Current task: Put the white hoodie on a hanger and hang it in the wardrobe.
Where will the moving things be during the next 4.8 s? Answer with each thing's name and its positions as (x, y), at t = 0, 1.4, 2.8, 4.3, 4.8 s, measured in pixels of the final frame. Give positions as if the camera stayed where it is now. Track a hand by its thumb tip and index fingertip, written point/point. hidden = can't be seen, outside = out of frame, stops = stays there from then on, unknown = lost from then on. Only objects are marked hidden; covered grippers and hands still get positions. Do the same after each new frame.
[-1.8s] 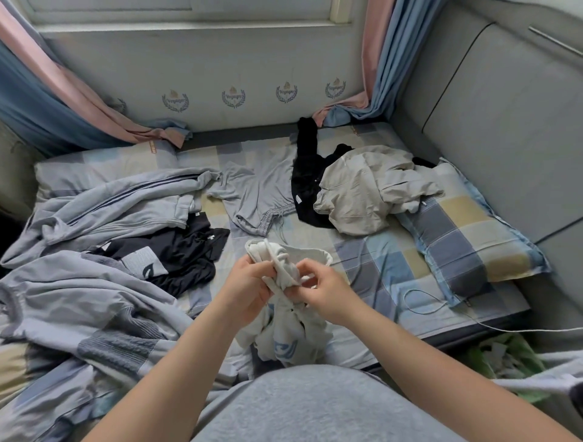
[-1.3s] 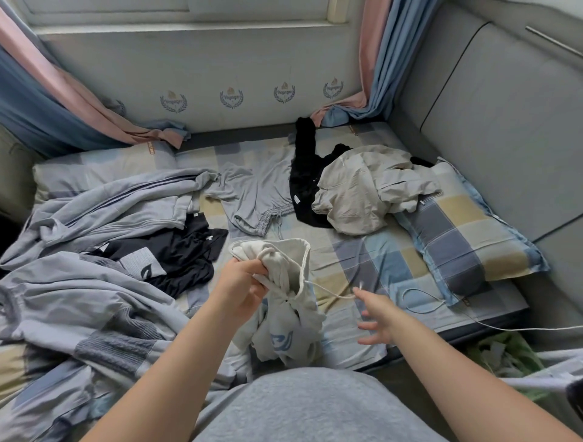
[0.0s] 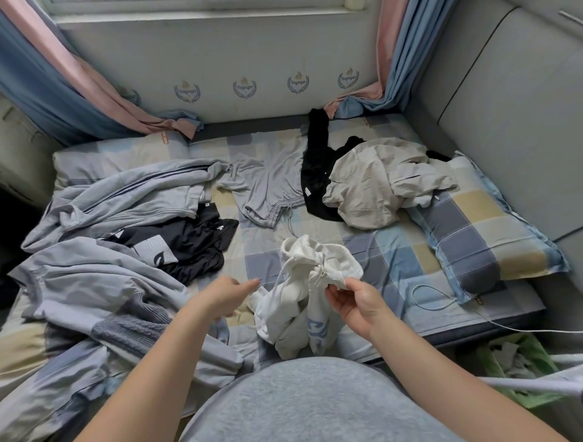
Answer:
white hoodie with blue letters: (302, 293) (399, 435) hidden hidden hidden
left hand: (256, 280)/(241, 299) (376, 410)/(380, 404) unknown
right hand: (337, 281)/(330, 276) outside unknown

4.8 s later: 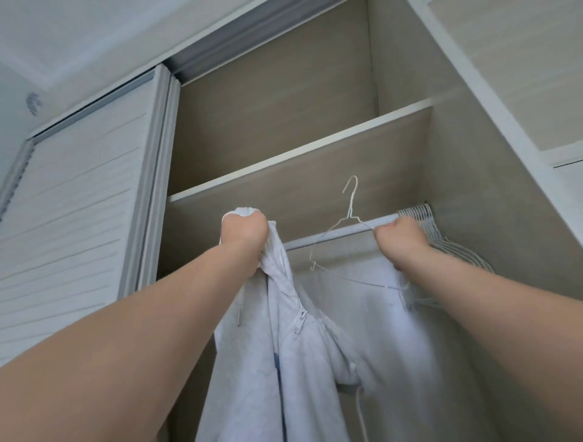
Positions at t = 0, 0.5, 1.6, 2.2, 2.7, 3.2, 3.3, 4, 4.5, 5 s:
white hoodie with blue letters: (278, 351) (162, 366) hidden hidden hidden hidden hidden hidden hidden hidden
white wire hanger: (357, 248) (331, 263) hidden hidden hidden hidden hidden hidden hidden hidden
left hand: (258, 218)/(254, 222) (174, 122)/(178, 127) unknown
right hand: (382, 233)/(381, 236) (334, 232)/(342, 238) unknown

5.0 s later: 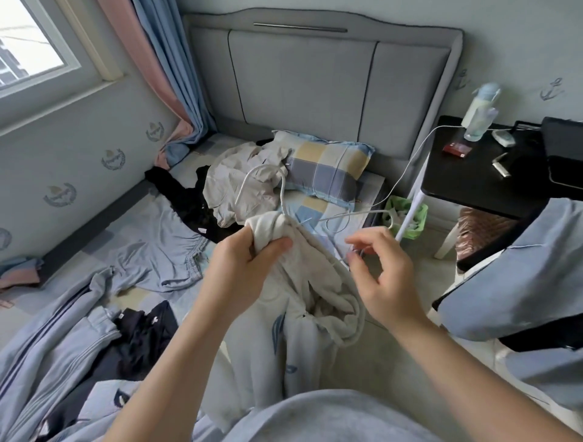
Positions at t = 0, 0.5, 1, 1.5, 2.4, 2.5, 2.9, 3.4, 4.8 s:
white hoodie with blue letters: (282, 319) (274, 312) (272, 319) (291, 312) (299, 308) (304, 302) (317, 283) (317, 285) (283, 290)
white wire hanger: (291, 223) (276, 222) (262, 258) (292, 236) (331, 241) (329, 234) (319, 216) (328, 207) (286, 214)
left hand: (286, 239)/(262, 257) (268, 233)/(238, 259) (254, 267)/(217, 289) (284, 249)/(255, 274) (257, 216)/(266, 220) (256, 207)/(264, 208) (253, 167)/(261, 174) (268, 190)/(276, 196) (232, 230)/(233, 243)
right hand: (347, 251)/(344, 242) (321, 320)/(321, 321) (392, 270)/(363, 263) (301, 256)/(287, 254) (302, 235)/(302, 250) (300, 229)/(300, 243) (296, 216)/(295, 231) (307, 203)/(310, 216) (364, 202)/(351, 204)

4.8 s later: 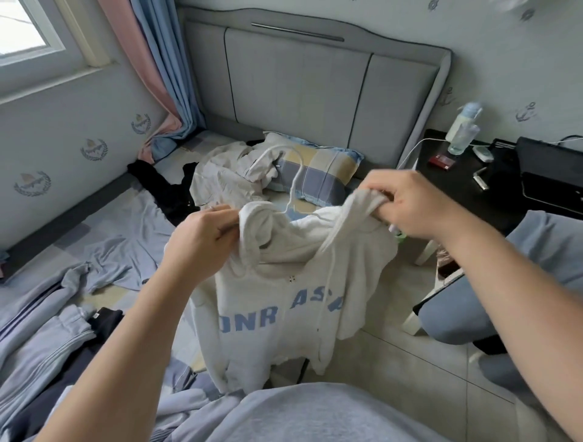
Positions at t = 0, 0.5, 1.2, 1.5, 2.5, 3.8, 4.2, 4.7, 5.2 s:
white hoodie with blue letters: (287, 287) (303, 280) (297, 271) (298, 276) (318, 302) (576, 408) outside outside outside
white wire hanger: (291, 211) (280, 191) (254, 192) (276, 192) (353, 216) outside outside outside hidden
left hand: (236, 225)/(237, 238) (231, 204)/(239, 220) (215, 215)/(215, 236) (237, 213)/(241, 225) (264, 237)/(258, 209) (542, 290)/(541, 287) outside outside outside
right hand: (370, 203)/(357, 204) (348, 194)/(346, 224) (433, 195)/(427, 200) (406, 230)/(400, 208) (399, 244)/(406, 260) outside outside outside outside

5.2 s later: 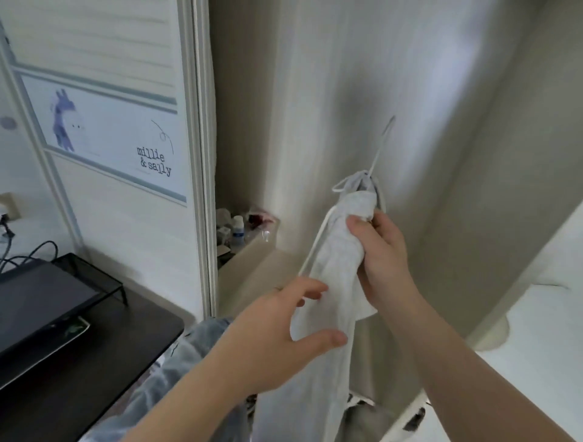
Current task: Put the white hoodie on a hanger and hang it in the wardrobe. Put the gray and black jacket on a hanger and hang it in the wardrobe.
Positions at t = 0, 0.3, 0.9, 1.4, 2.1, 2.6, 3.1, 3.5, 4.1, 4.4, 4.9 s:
white hoodie with blue letters: (328, 319) (291, 263) (305, 85) (333, 12) (318, 43) (286, 42) (232, 41) (219, 48) (235, 79) (235, 79) hidden
white wire hanger: (372, 173) (327, 87) outside outside outside outside outside outside outside outside hidden
left hand: (346, 338)/(332, 285) (303, 231)/(285, 208) (277, 55)/(272, 54) outside (283, 9)/(286, 5) (252, 7)/(257, 4) (232, 10)/outside (218, 18)/(214, 6) (232, 42)/(217, 27) (146, 105)/(105, 56) unknown
right hand: (346, 219)/(343, 219) (308, 135)/(314, 142) outside outside outside outside outside outside outside (192, 56)/outside unknown

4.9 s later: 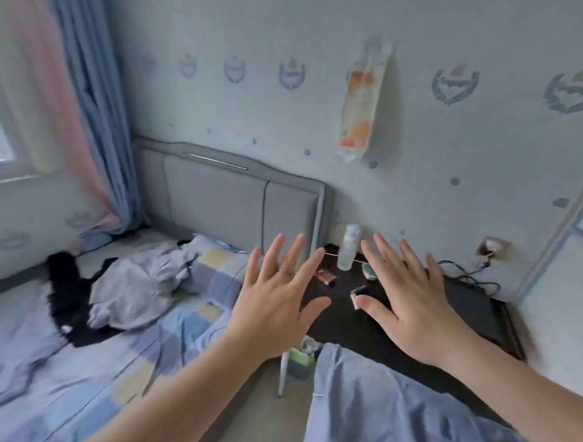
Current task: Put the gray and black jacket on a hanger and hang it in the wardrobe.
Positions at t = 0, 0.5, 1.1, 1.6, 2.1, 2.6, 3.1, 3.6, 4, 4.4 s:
gray and black jacket: hidden outside outside outside outside outside outside outside outside (11, 340)
left hand: (328, 293)/(319, 249) (61, 386)/(45, 355) outside outside outside outside outside outside outside outside
right hand: (362, 293)/(367, 238) (120, 351)/(126, 311) outside outside outside outside outside outside outside outside

